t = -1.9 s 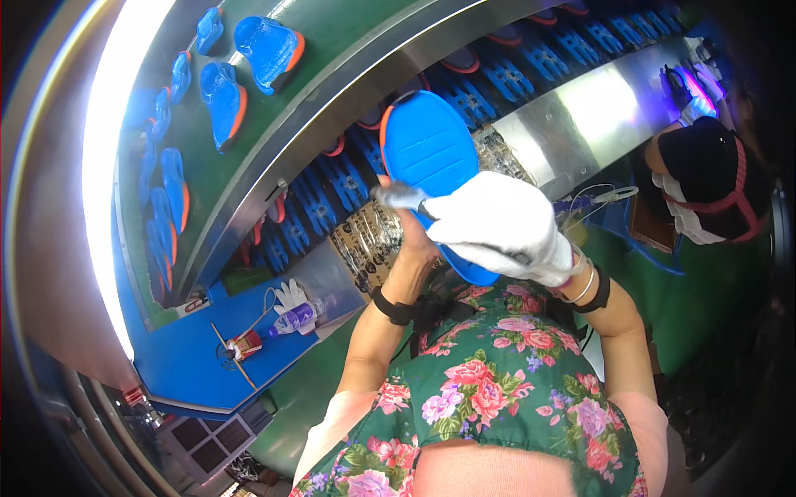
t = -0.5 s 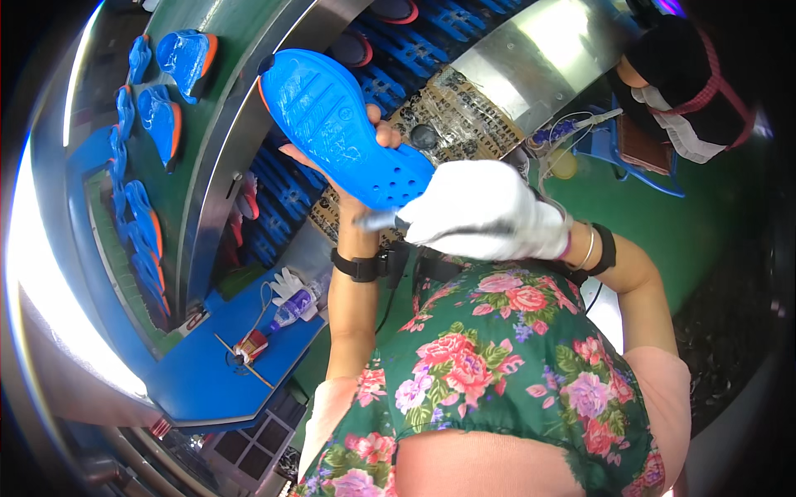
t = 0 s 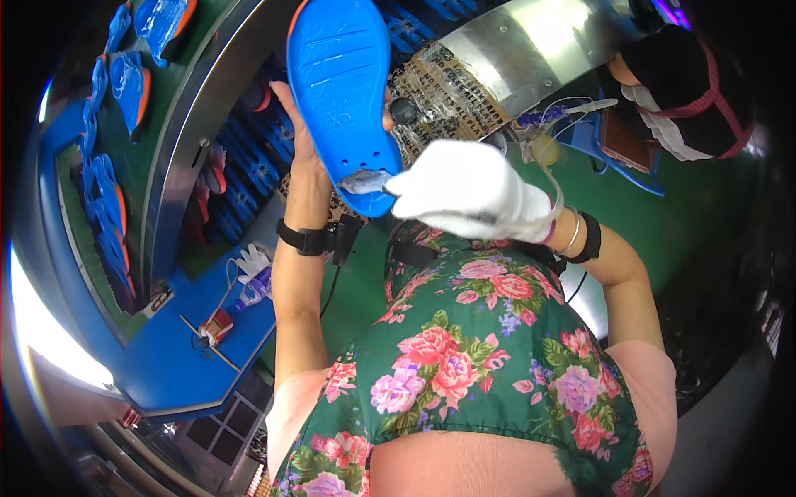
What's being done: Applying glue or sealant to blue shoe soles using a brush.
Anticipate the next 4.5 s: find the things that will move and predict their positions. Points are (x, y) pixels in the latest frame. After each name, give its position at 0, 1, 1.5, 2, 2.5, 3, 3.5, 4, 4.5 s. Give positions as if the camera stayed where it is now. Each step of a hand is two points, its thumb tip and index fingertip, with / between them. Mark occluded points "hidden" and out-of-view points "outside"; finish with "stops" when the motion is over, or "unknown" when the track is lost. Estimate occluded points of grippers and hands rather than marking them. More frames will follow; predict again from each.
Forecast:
black-handled glue brush with tube: (400, 186) (441, 123) (440, 92) (423, 93) (411, 100) (401, 116) (411, 169) (414, 167) (416, 218)
blue shoe sole with orange trim: (346, 106) (406, 124) (391, 96) (404, 111) (372, 103) (347, 84) (335, 87) (353, 72) (385, 77)
left hand: (257, 94)/(368, 60) (384, 130)/(412, 125) (344, 125)/(401, 90) (373, 136)/(416, 107) (335, 126)/(382, 90) (303, 115)/(389, 61) (290, 113)/(382, 63) (296, 95)/(396, 58) (312, 88)/(405, 69)
right hand: (419, 222)/(403, 217) (445, 134)/(436, 122) (451, 113)/(445, 97) (428, 126)/(404, 108) (429, 124)/(419, 101) (411, 157)/(395, 144) (422, 180)/(415, 161) (430, 196)/(417, 187) (436, 226)/(418, 222)

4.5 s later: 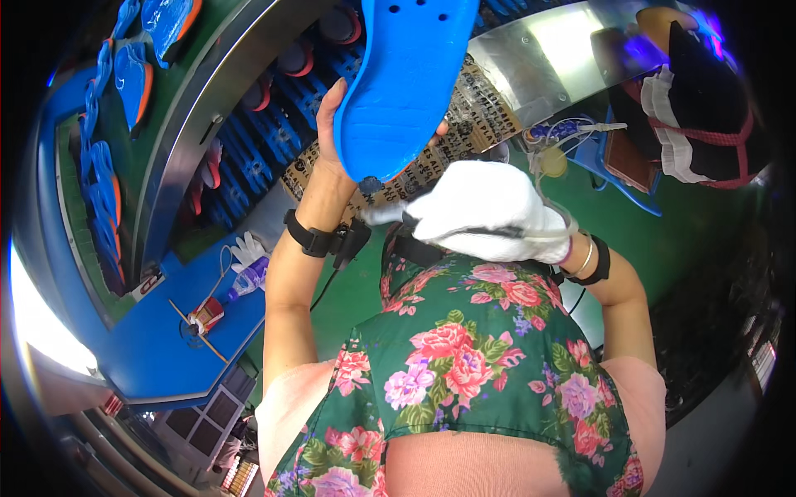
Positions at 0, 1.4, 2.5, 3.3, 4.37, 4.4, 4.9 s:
black-handled glue brush with tube: (423, 220) (451, 127) (473, 124) (476, 128) (443, 62) (434, 58) (359, 56)
blue shoe sole with orange trim: (400, 72) (408, 78) outside (166, 21) stops
blue shoe sole with orange trim: hidden hidden hidden hidden (356, 55) (362, 60) (371, 104)
left hand: (324, 77)/(422, 66) (345, 92)/(422, 82) (171, 31)/outside unknown
right hand: (442, 230)/(425, 225) (463, 136)/(456, 121) (477, 129)/(469, 112) (476, 135)/(469, 121) (461, 78)/(455, 53) (451, 77)/(443, 51) (394, 77)/(374, 50)

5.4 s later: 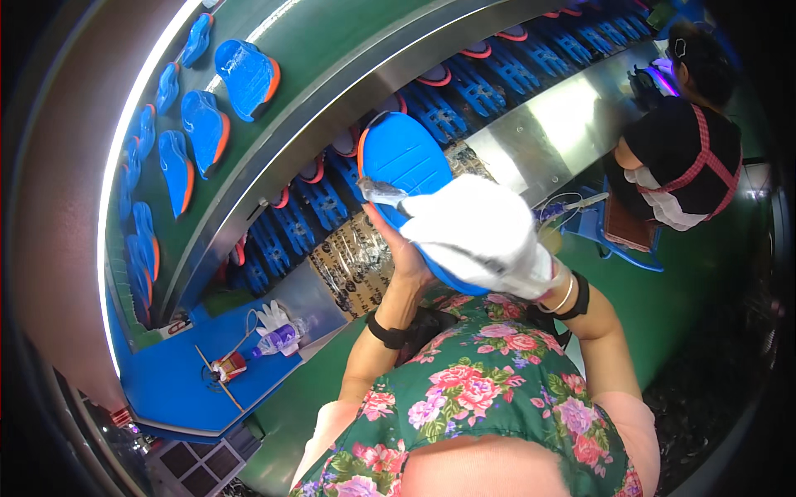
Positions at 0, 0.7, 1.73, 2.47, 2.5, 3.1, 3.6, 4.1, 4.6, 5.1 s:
black-handled glue brush with tube: (420, 209) (419, 238) (432, 259) (443, 281) (443, 277) (484, 202) (475, 213) (469, 186) (438, 187) (453, 176)
blue shoe sole with orange trim: (417, 199) (394, 188) (370, 185) (403, 188) (404, 187) (429, 206) (433, 203) (433, 194) (426, 196) (415, 186)
left hand: (359, 210)/(415, 167) (341, 204)/(391, 176) (315, 196)/(388, 165) (342, 158)/(428, 159) (344, 158)/(430, 160) (400, 184)/(444, 183) (394, 198)/(433, 187) (378, 213)/(442, 186) (407, 213)/(436, 194) (376, 200)/(422, 173)
right hand: (445, 230)/(426, 211) (436, 259)/(419, 247) (438, 283)/(426, 275) (456, 290)/(445, 286) (458, 288)/(448, 284) (486, 212)/(479, 199) (481, 222)/(476, 209) (475, 205)/(471, 188) (450, 212)/(435, 192) (462, 194)/(458, 177)

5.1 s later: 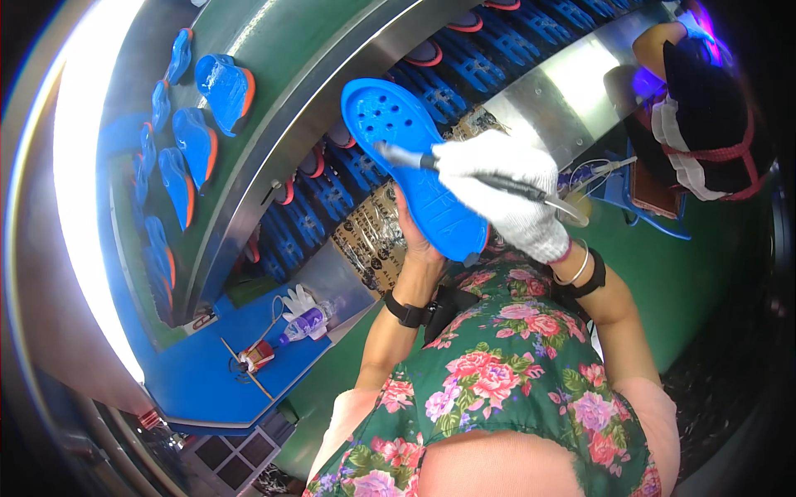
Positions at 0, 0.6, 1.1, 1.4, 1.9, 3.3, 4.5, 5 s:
black-handled glue brush with tube: (442, 166) (441, 232) (457, 220) (460, 222) (463, 233) (480, 131) (495, 191) (518, 196)
blue shoe sole with orange trim: (417, 171) (390, 153) (393, 154) (399, 151) (427, 146) (445, 172) (206, 97) (206, 97)
left hand: (378, 190)/(422, 158) (361, 178)/(429, 136) (351, 172)/(427, 133) (357, 170)/(432, 139) (374, 157)/(447, 144) (402, 180)/(460, 169) (299, 21)/(308, 11) outside
right hand: (455, 184)/(447, 167) (451, 245)/(440, 237) (465, 247)/(452, 238) (469, 247)/(461, 240) (471, 260)/(454, 256) (489, 165)/(473, 152) (497, 198)/(491, 187) (519, 201)/(514, 187)

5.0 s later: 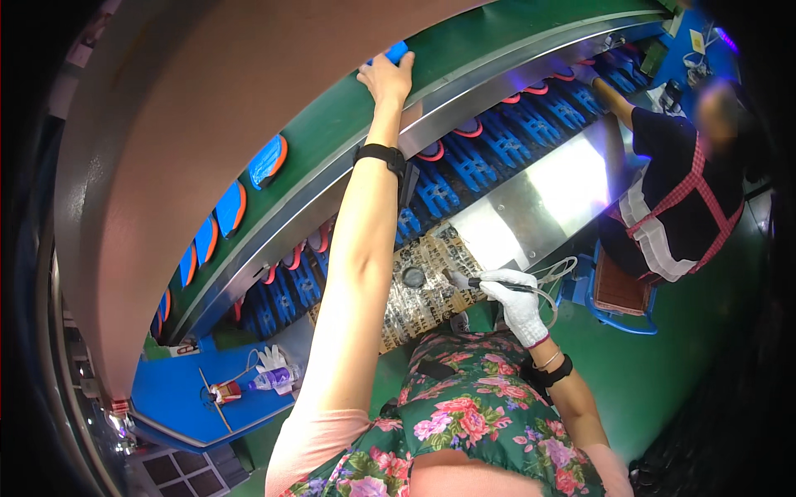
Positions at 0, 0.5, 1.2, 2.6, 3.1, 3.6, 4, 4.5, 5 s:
black-handled glue brush with tube: (485, 283) (501, 268) (412, 247) (397, 279) (395, 311) (409, 300) (419, 317) (417, 339) (458, 276)
blue shoe sole with orange trim: (391, 53) (346, 169) (402, 268) (383, 269) (369, 263) (364, 254) (382, 251) (411, 266) (424, 280)
left hand: (417, 54)/(381, 46) (365, 216)/(325, 199) (348, 262)/(399, 236) (332, 271)/(390, 250) (324, 264)/(399, 262) (316, 256)/(381, 242) (329, 237)/(399, 230) (368, 230)/(430, 250) (405, 263)/(434, 260)
right hand: (486, 287)/(483, 276) (503, 272)/(502, 262) (420, 261)/(415, 242) (400, 305)/(388, 293) (405, 322)/(398, 316) (414, 324)/(405, 313) (423, 339)/(412, 331) (428, 351)/(416, 347) (462, 286)/(456, 273)

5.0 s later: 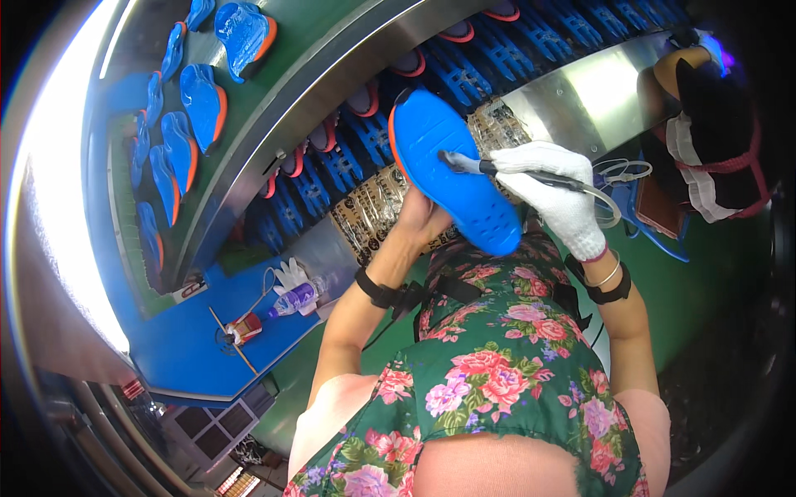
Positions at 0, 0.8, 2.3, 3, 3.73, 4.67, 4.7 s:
black-handled glue brush with tube: (501, 169) (487, 149) (461, 205) (471, 235) (477, 240) (496, 132) (492, 154)
blue shoe sole with orange trim: (453, 171) (446, 162) (408, 130) (417, 126) (457, 136) (455, 154) (451, 152)
left hand: (427, 151)/(463, 147) (410, 166)/(456, 147) (378, 145)/(452, 117) (375, 142)/(458, 123) (403, 138)/(482, 138) (416, 158)/(477, 156) (413, 156)/(466, 153)
right hand: (506, 181)/(500, 165) (498, 173)/(491, 155) (467, 226)/(457, 213) (482, 247)/(475, 237) (492, 259)/(482, 251) (505, 148)/(493, 137) (498, 174)/(485, 165)

